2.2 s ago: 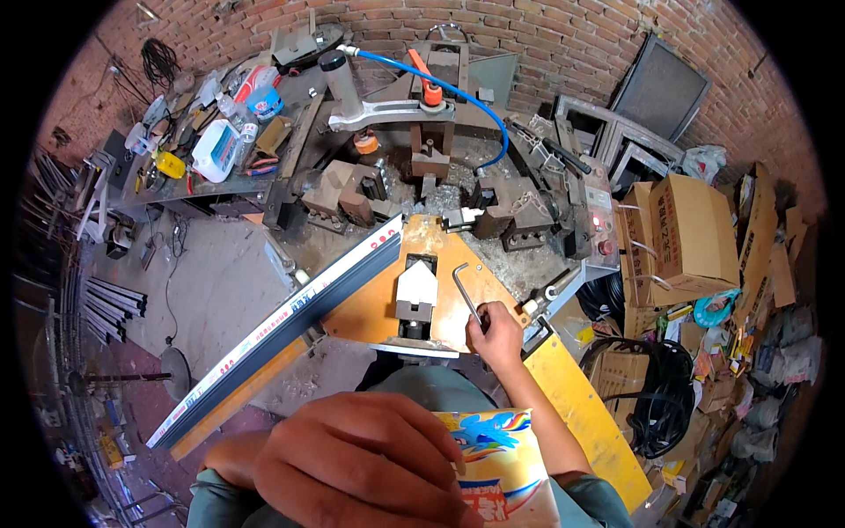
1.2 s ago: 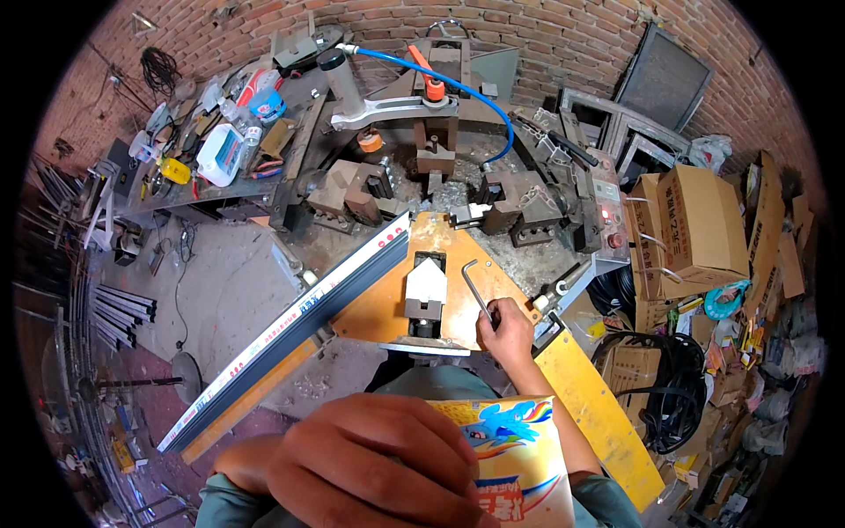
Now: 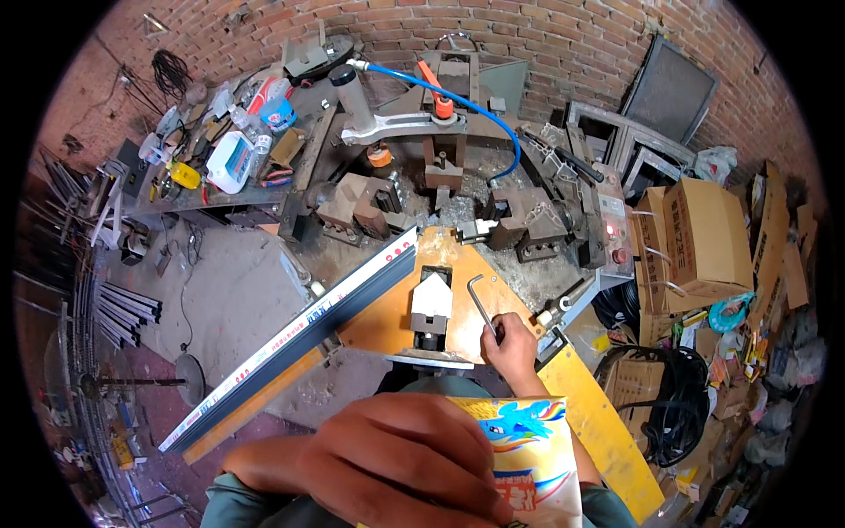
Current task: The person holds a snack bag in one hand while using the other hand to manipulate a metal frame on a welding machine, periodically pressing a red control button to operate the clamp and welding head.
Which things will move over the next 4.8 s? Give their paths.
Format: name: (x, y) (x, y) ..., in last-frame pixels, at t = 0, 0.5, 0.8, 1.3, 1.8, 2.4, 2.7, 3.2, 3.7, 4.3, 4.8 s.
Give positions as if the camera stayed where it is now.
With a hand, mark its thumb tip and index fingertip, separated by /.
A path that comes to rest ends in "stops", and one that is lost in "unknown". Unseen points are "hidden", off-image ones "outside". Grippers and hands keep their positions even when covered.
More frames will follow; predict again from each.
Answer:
yellow foil snack bag: (515, 462) (528, 458) (521, 453) (513, 456) (510, 461) (510, 435) (502, 436) (494, 442) (504, 451) (445, 398) (441, 388)
left hand: outside/(488, 525) outside outside outside outside/(468, 514) outside outside outside (458, 523)/(497, 526) (439, 417)/(441, 373) (443, 401)/(449, 366)
right hand: (488, 329)/(497, 328) (488, 329)/(498, 328) (488, 330)/(498, 329) (488, 329)/(498, 328) (488, 329)/(498, 327) (489, 329)/(497, 329) (488, 329)/(497, 327) (488, 329)/(498, 329) (489, 330)/(498, 328) (528, 341)/(534, 337) (450, 411)/(457, 392)

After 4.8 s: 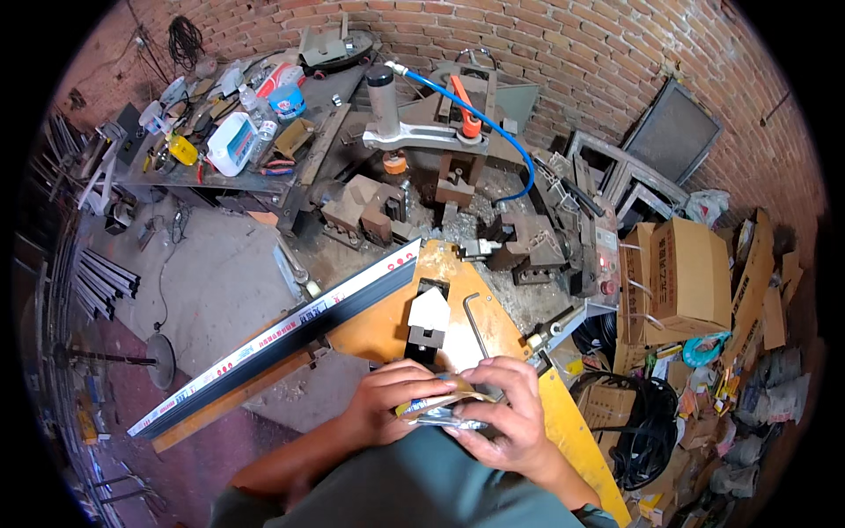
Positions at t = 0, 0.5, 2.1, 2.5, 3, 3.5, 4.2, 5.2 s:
yellow foil snack bag: (444, 403) (448, 386) (428, 391) (429, 390) (405, 377) (314, 362) (370, 371) (362, 366)
left hand: (441, 415)/(453, 382) (407, 394)/(400, 342) (362, 333)/(418, 339) (363, 327)/(420, 337) (348, 326)/(400, 333) (299, 317)/(337, 328) (356, 310)/(384, 339) (354, 299)/(384, 333)
right hand: (451, 425)/(463, 407) (471, 415)/(486, 406) (430, 442)/(461, 389) (452, 435)/(453, 426) (463, 425)/(468, 413) (484, 353)/(496, 341) (491, 338)/(501, 345) (490, 339)/(499, 345)

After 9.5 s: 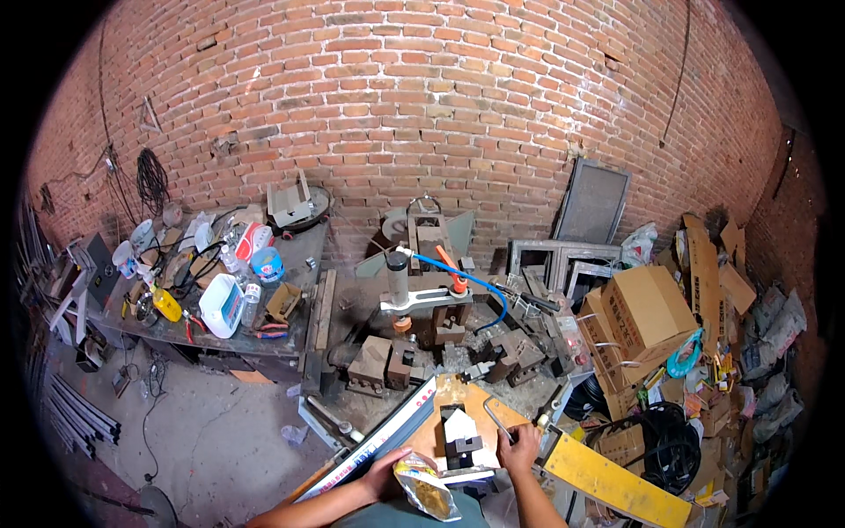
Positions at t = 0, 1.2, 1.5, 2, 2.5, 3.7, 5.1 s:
yellow foil snack bag: (425, 486) (428, 487) (429, 484) (428, 485) (426, 484) (424, 486) (387, 462)
left hand: (406, 447)/(434, 465) (408, 447)/(435, 466) (408, 447)/(434, 465) (407, 447)/(433, 465) (406, 447)/(433, 465) (404, 446)/(431, 464) (380, 426)/(408, 457)

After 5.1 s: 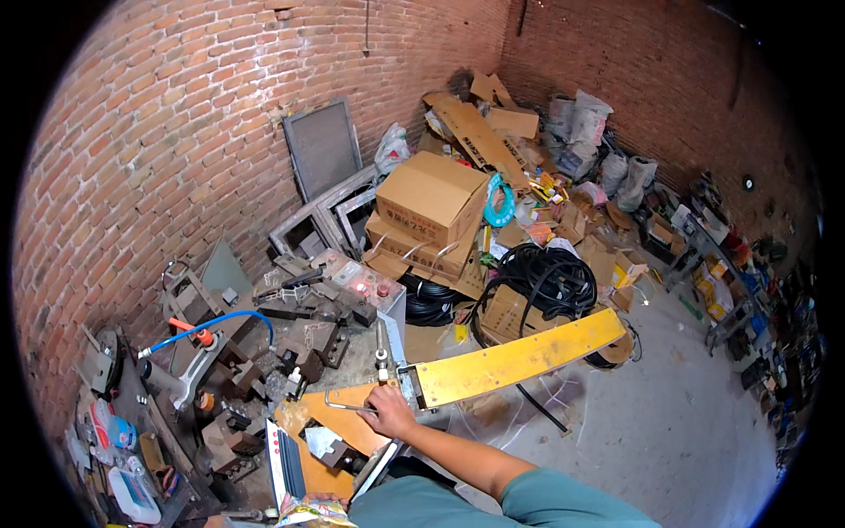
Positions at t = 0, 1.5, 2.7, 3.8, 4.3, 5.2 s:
yellow foil snack bag: (314, 511) (338, 518) (347, 512) (348, 496) stops
left hand: (280, 490)/(322, 493) (293, 491)/(338, 493) (301, 494)/(343, 494) (291, 491)/(333, 482) stops

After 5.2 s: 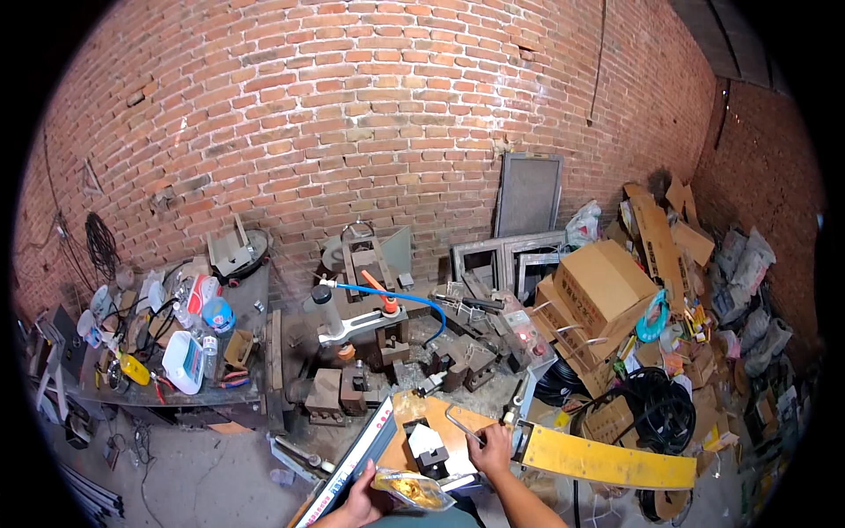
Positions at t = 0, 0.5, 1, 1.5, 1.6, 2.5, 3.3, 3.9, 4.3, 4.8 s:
left hand: (365, 460)/(399, 472) (368, 459)/(404, 467) (374, 460)/(404, 472) (383, 462)/(413, 474) (385, 462)/(415, 472) (380, 465)/(409, 473) (377, 466)/(407, 474) stops

